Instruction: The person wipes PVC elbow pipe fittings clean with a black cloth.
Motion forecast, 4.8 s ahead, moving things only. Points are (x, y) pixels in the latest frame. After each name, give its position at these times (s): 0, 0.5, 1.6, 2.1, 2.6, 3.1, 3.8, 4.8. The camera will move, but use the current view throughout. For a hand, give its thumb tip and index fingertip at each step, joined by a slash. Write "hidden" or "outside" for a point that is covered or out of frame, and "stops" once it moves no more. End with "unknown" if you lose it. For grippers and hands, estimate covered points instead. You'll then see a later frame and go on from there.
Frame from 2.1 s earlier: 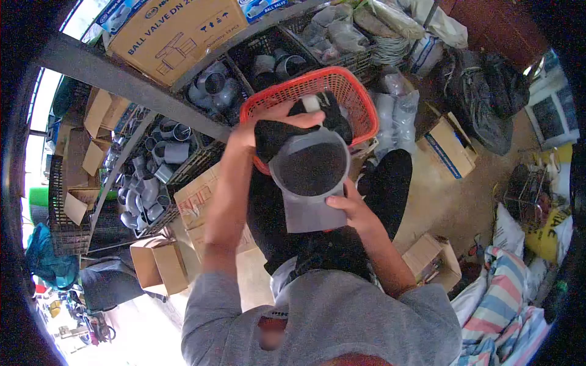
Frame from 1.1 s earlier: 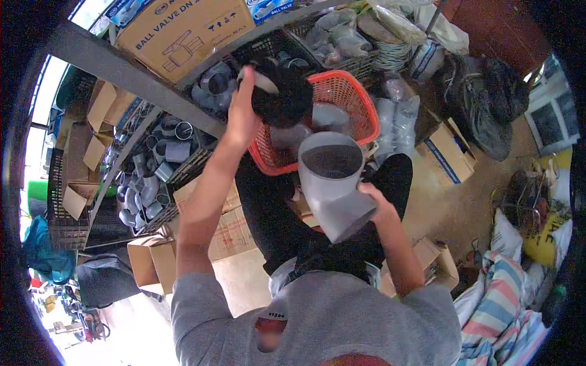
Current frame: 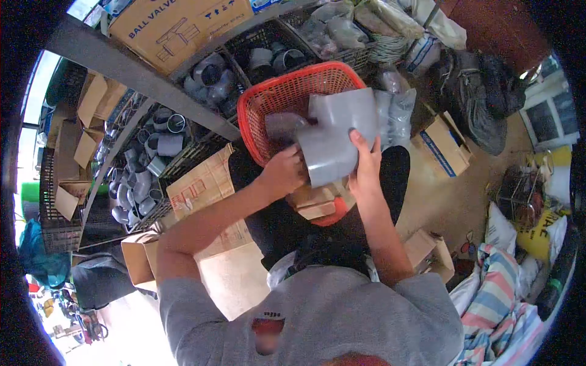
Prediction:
light grey PVC elbow fitting: (341, 135) (341, 134) (350, 135) (347, 131) (345, 129) (339, 140) (341, 138) (352, 143)
black cloth with white stripe: (300, 163) (314, 180) (247, 129) (315, 156) (251, 137) (287, 131) (345, 124) (353, 133)
left hand: (317, 186)/(330, 164) (348, 204)/(344, 157) (261, 134)/(251, 118) (327, 181)/(331, 171) (261, 146)/(259, 138) (338, 153)/(348, 152) (354, 183)/(367, 154) (345, 177)/(355, 154)
right hand: (353, 132)/(364, 124) (359, 134)/(368, 117) (386, 124)/(356, 116) (371, 123)/(363, 117) (378, 122)/(359, 115) (361, 136)/(362, 123) (364, 174)/(387, 115) (369, 181)/(389, 131)

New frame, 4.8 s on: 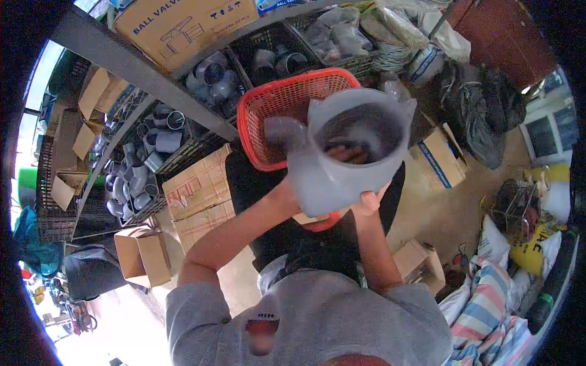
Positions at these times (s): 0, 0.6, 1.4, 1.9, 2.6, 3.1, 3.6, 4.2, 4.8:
light grey PVC elbow fitting: (348, 154) (349, 156) (335, 164) (320, 184) (325, 129) (322, 108) hidden hidden (320, 119)
black cloth with white stripe: (350, 144) (292, 191) (285, 172) (285, 176) (286, 180) (249, 161) (292, 110) (328, 80) (307, 105)
left hand: (339, 187)/(351, 165) (279, 182)/(293, 175) (322, 198)/(323, 183) (290, 201)/(291, 178) (293, 187)/(289, 169) (236, 156)/(244, 146) (267, 86)/(273, 80) (310, 43)/(321, 33) (263, 55)/(263, 50)
right hand: (363, 193)/(386, 143) (366, 177)/(370, 146) (386, 177)/(372, 140) (354, 220)/(355, 159) (358, 113)/(342, 107) (322, 127)/(319, 88) (314, 125)/(313, 126) (389, 71)/(368, 71) (336, 98)/(317, 86)

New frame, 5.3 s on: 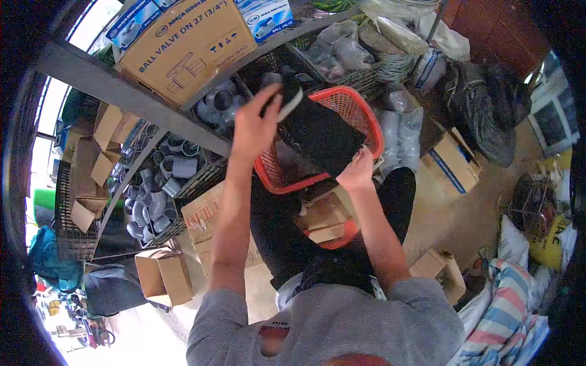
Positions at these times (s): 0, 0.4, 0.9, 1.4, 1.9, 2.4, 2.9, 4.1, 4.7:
black cloth with white stripe: (316, 128) (323, 150) (271, 137) (336, 169) (352, 160) (352, 162) (357, 172) (363, 189) (341, 190)
glossy blue-grey PVC elbow fitting: (222, 98) (222, 98) (222, 98) (222, 98) (221, 98) (220, 99) (231, 101) (326, 196) (305, 198)
left hand: (277, 99)/(276, 87) (295, 130)/(289, 115) (274, 143)/(268, 137) (273, 111)/(272, 111) (232, 100)/(222, 99) (217, 113)/(206, 107) (227, 121)/(222, 119) (304, 181)/(318, 170) (301, 211)/(285, 165)
right hand: (356, 138)/(339, 126) (368, 132)/(342, 124) (349, 151)/(330, 151) (359, 155)/(336, 146) (379, 146)/(354, 140) (381, 152)/(353, 147) (385, 158)/(360, 150) (359, 210)/(371, 178) (337, 206)/(345, 168)

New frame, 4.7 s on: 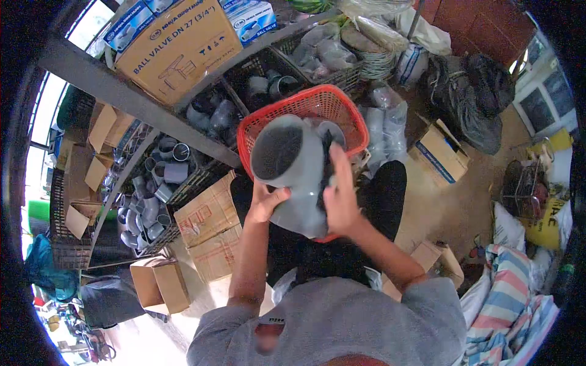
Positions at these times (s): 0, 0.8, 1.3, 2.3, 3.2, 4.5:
black cloth with white stripe: (327, 169) (344, 184) (335, 180) (309, 168) (331, 180) (289, 165)
glossy blue-grey PVC elbow fitting: (293, 174) (299, 165) (331, 182) (289, 182) (294, 174) (244, 179)
left hand: (291, 193)/(274, 153) (319, 196)/(263, 141) (333, 209)/(301, 152) (302, 200)/(276, 154) (266, 158)/(272, 157) (204, 196)/(218, 154)
right hand: (324, 184)/(329, 148) (347, 166)/(330, 160) (350, 160)/(326, 159) (312, 183)/(314, 146) (333, 184)/(332, 162) (300, 162)/(289, 140)

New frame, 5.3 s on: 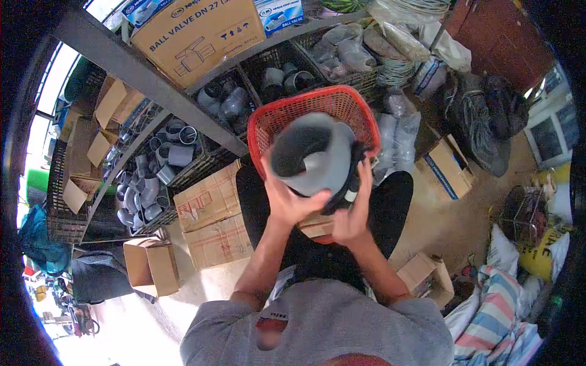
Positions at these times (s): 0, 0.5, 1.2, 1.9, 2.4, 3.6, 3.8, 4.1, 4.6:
black cloth with white stripe: (350, 178) (343, 173) (293, 211) (319, 177) (291, 147) (327, 207) (332, 215) (387, 168) (399, 236)
glossy blue-grey PVC elbow fitting: (311, 157) (324, 184) (326, 198) (364, 181) (387, 183) (377, 158) (374, 165) (379, 174) (398, 231)
left hand: (329, 193)/(282, 143) (333, 220)/(301, 154) (310, 230)/(321, 165) (318, 168)/(313, 166) (280, 166)/(273, 146) (349, 192)/(360, 177) (342, 176)/(352, 171) (351, 216)/(367, 204) (338, 262)/(352, 251)
right hand: (339, 200)/(366, 160) (370, 165)/(346, 152) (353, 174)/(326, 170) (338, 182)/(334, 166) (398, 176)/(373, 160) (398, 163)/(410, 127) (398, 176)/(404, 137) (388, 216)/(424, 154) (413, 252)/(417, 179)

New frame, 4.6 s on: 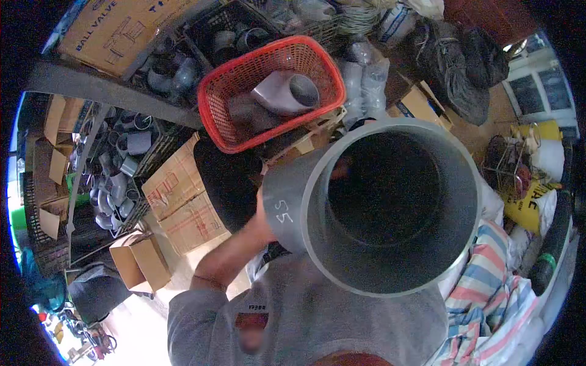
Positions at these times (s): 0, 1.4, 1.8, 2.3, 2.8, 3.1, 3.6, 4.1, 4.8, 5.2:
black cloth with white stripe: (375, 197) (279, 137) (269, 197) (213, 130) (195, 146) (197, 151) (221, 132) (238, 100) (261, 94) (253, 81)
glossy blue-grey PVC elbow fitting: (371, 207) (317, 186) (303, 179) (309, 103) (280, 63) (244, 67) (228, 71) (228, 71) hidden hidden
left hand: (310, 232)/(324, 218) (280, 172)/(298, 165) (281, 188)/(300, 169) (196, 137)/(200, 121) (179, 154)/(184, 138) (182, 157)/(187, 139) (191, 131)/(194, 110) (217, 100)/(222, 74) (228, 77)/(242, 27) (202, 52)/(203, 22)
right hand: (394, 221)/(391, 131) (353, 178)/(326, 111) (331, 212)/(306, 153) (320, 107)/(363, 72) (282, 42)/(302, 39) (266, 58)/(281, 51) (252, 159)/(249, 141) (255, 114)/(251, 82) (338, 78)/(320, 81) (294, 80)/(262, 74)

